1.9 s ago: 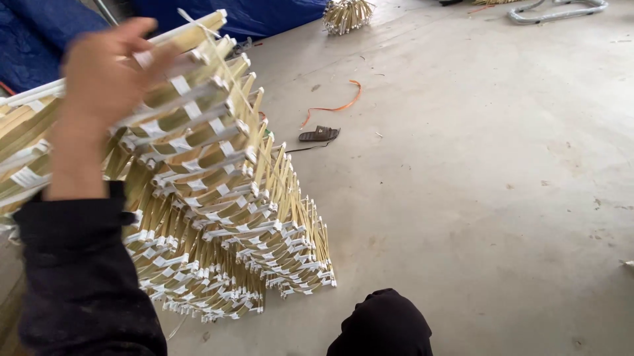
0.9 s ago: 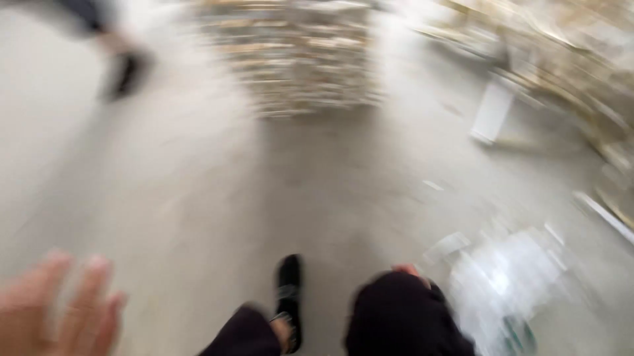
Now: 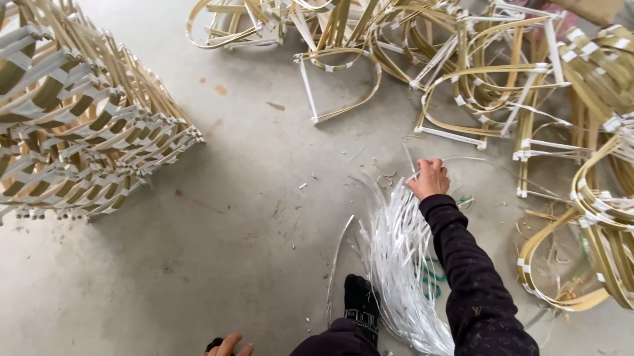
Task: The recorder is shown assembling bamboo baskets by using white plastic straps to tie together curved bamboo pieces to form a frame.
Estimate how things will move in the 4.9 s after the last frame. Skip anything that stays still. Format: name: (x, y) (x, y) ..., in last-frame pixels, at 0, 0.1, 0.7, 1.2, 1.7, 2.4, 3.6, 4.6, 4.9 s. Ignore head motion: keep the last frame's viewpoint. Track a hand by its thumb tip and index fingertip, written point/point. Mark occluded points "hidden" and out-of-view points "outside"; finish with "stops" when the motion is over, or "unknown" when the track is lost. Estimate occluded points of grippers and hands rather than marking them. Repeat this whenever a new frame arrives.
white plastic strap: (412, 173) (410, 171) (266, 252) (165, 334) (190, 230) (346, 308) (377, 208) (377, 187) (356, 187)
U-shaped bamboo frame: hidden hidden hidden hidden hidden hidden hidden (511, 109) (393, 194)
U-shaped bamboo frame: hidden hidden hidden hidden hidden hidden hidden (512, 111) (397, 196)
U-shaped bamboo frame: hidden hidden hidden hidden hidden hidden hidden (497, 91) (375, 181)
U-shaped bamboo frame: hidden hidden hidden hidden hidden hidden hidden (499, 94) (378, 182)
left hand: (244, 346)/(246, 340) (243, 345)/(246, 339) (262, 301)/(239, 249) (224, 251)/(244, 249) (249, 205)/(259, 180) (273, 334)/(287, 332) (315, 219)/(315, 218) (307, 202)/(311, 203) (294, 198)/(299, 197)
right hand: (411, 178)/(419, 165) (410, 180)/(417, 165) (293, 224)/(291, 223) (242, 270)/(235, 274) (255, 195)/(248, 203) (430, 211)/(417, 207) (453, 188)/(449, 194) (591, 76)/(586, 82) (401, 137)/(395, 138)

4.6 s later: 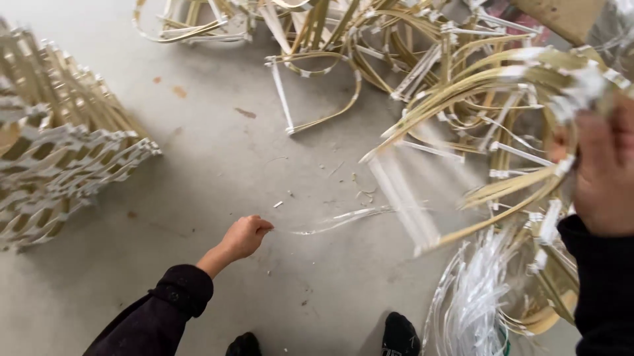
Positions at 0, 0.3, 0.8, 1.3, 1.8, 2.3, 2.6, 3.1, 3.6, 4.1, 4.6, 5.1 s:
white plastic strap: (342, 219) (323, 217) (303, 212) (299, 197) stops
U-shaped bamboo frame: (485, 148) (358, 223) (370, 203) (321, 183) (288, 191) (247, 177) (292, 200) (303, 217) (312, 204) stops
U-shaped bamboo frame: (490, 158) (363, 232) (377, 204) (326, 188) (296, 195) (440, 143) (445, 173) (432, 186) stops
U-shaped bamboo frame: (475, 138) (340, 216) (358, 202) (350, 199) (350, 199) (350, 199) (350, 199) (359, 201) (384, 195) (405, 179) (367, 187) (220, 169)
U-shaped bamboo frame: (478, 141) (343, 218) (361, 203) (352, 202) (352, 202) (352, 202) (352, 202) (361, 204) (386, 198) (411, 182) (398, 212) (466, 126)
left hand: (265, 228)/(270, 229) (250, 223)/(256, 222) (247, 220)/(253, 218) (296, 208)/(310, 210) (282, 194)/(296, 201) (237, 193)/(245, 186) (267, 207)/(272, 202) (271, 236)/(267, 208) (277, 230)/(270, 205) (278, 225)/(270, 201) (348, 200)/(332, 177) (184, 183)/(182, 171)
right hand: (572, 124)/(564, 127) (368, 162)/(361, 160) (408, 195)/(416, 189) (363, 190)/(367, 179) (324, 248)/(306, 232) (473, 163)/(466, 161) (438, 201)/(443, 177) (400, 202)/(406, 194) (426, 197)/(433, 192) (450, 185)/(454, 178) (434, 197)/(433, 187) (485, 157)/(494, 151)

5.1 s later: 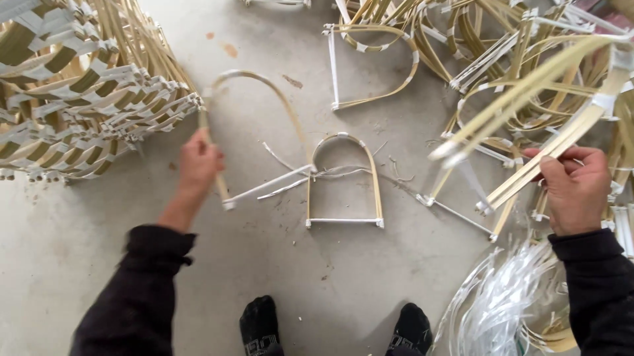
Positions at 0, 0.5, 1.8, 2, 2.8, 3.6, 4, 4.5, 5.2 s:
U-shaped bamboo frame: (474, 190) (474, 190) (375, 160) (343, 195) (331, 189) hidden hidden hidden hidden
U-shaped bamboo frame: (256, 138) (233, 141) (341, 181) (341, 181) hidden hidden hidden hidden hidden
U-shaped bamboo frame: (535, 124) (343, 179) (339, 188) (339, 188) hidden hidden hidden hidden hidden
U-shaped bamboo frame: (372, 64) (372, 64) (372, 64) (372, 64) (379, 70) (338, 169) (338, 169) hidden hidden
U-shaped bamboo frame: (520, 114) (520, 114) (520, 114) (520, 114) (520, 114) (505, 118) (375, 144) (339, 175) hidden
left hand: (218, 148)/(217, 136) (187, 159)/(188, 143) (307, 185)/(300, 159) (290, 162)/(305, 169) (296, 188)/(291, 165) (297, 184)/(293, 165) (297, 166)/(300, 159) (298, 168)/(296, 156) (271, 174)/(268, 163)
right hand: (539, 161)/(550, 156) (380, 184)/(380, 180) (425, 154)/(424, 130) (358, 139)/(356, 133) (391, 120)/(390, 112) (510, 109)/(515, 101) (419, 147)/(416, 139) (392, 166)/(382, 152) (369, 77)/(372, 34)

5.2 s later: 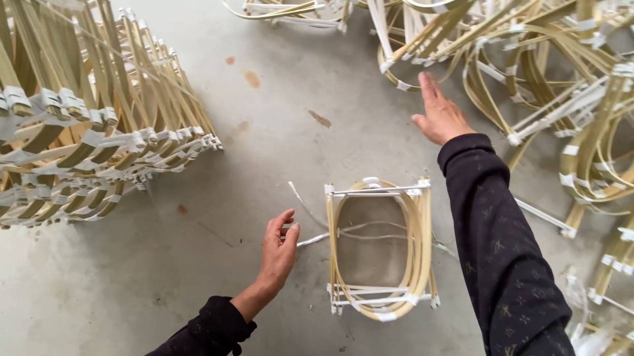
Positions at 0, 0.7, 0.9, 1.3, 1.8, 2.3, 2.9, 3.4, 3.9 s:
U-shaped bamboo frame: (416, 59) (501, 119) (546, 145) outside outside outside outside outside outside
left hand: (296, 226)/(294, 210) (332, 203)/(332, 176) (407, 249)/(418, 216) outside outside outside outside outside outside
right hand: (415, 122)/(424, 75) (547, 150)/(548, 146) (604, 207)/(601, 201) outside outside outside outside outside outside

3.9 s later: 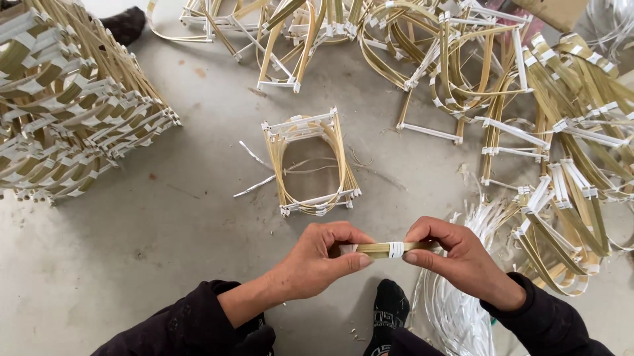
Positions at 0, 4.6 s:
left hand: (367, 261)/(374, 251) (293, 205)/(297, 188)
right hand: (407, 258)/(408, 254) (368, 216)/(357, 205)

